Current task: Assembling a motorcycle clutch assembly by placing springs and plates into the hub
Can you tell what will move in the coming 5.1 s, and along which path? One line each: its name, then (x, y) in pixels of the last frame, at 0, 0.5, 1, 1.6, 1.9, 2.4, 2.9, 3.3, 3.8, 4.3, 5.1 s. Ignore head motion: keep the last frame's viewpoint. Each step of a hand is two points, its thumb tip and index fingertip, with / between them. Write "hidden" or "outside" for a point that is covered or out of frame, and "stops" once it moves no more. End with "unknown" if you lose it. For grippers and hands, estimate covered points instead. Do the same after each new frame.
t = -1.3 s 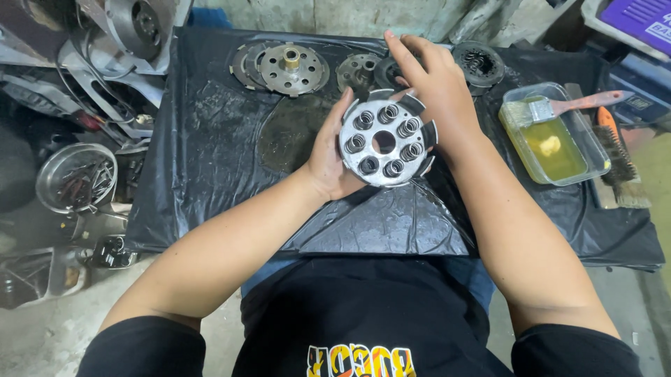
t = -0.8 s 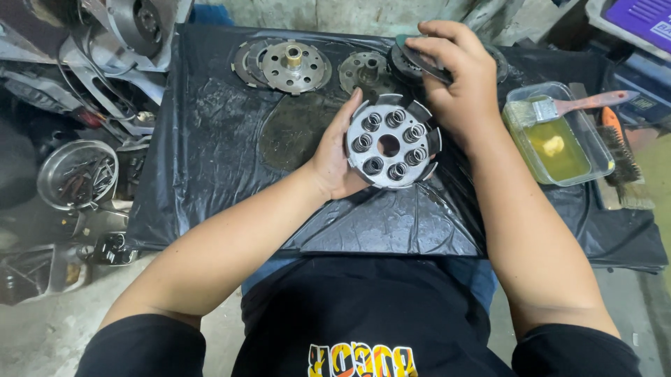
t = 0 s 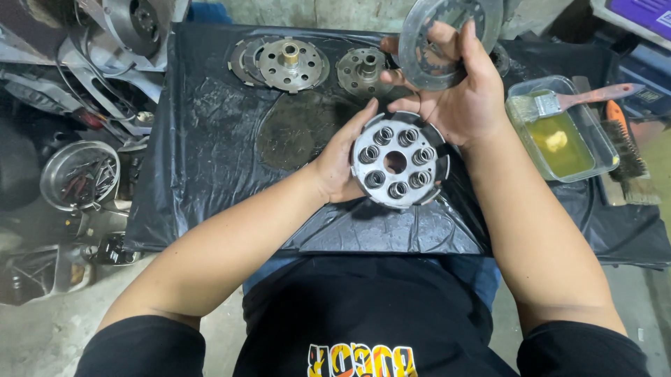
clutch basket with springs: (398, 160) (396, 152) (382, 127) (375, 118) (372, 117) (371, 117) (368, 115) (366, 112) (366, 113) (374, 117) (380, 127)
steel ring plate with inner teeth: (449, 40) (458, 36) (456, 30) (418, 45) (402, 70) (371, 105) (369, 108) (367, 107) (364, 106) (375, 113) (381, 122)
left hand: (377, 102)/(422, 131) (370, 95)/(421, 121) (340, 82)/(402, 96) (332, 79)/(384, 83) (329, 77)/(380, 79) (323, 76)/(367, 70) (320, 79)/(366, 85) (315, 78)/(371, 84) (311, 79)/(361, 72) (324, 83)/(380, 88) (340, 85)/(383, 78)
right hand: (467, 27)/(424, 30) (478, 20)/(430, 26) (486, 15)/(447, 4) (452, 64)/outside (411, 100)/(412, 13) (369, 146)/(366, 56) (441, 66)/(402, 22) (444, 65)/(402, 31) (381, 123)/(363, 94) (438, 43)/(418, 34) (304, 53)/(282, 26)

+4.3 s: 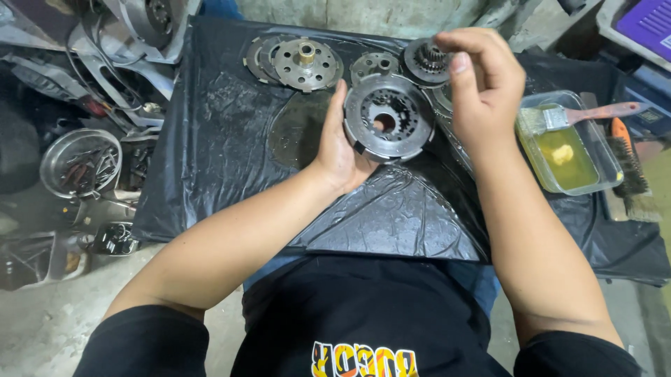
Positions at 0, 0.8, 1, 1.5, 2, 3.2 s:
clutch basket with springs: (388, 120) (393, 131) (385, 136) (398, 127) (390, 131) (390, 130)
steel ring plate with inner teeth: (389, 116) (394, 126) (388, 131) (399, 122) hidden hidden
perforated drive plate with brass-colored hub: (306, 64) (306, 64) (308, 60) (382, 8) (392, 117) (396, 120)
left hand: (341, 84)/(396, 93) (356, 88)/(398, 83) stops
right hand: (461, 52)/(440, 42) (320, 54)/(300, 26) (304, 59)/(299, 44) (389, 12)/(406, 0) (396, 111)/(404, 99) (392, 114)/(411, 103)

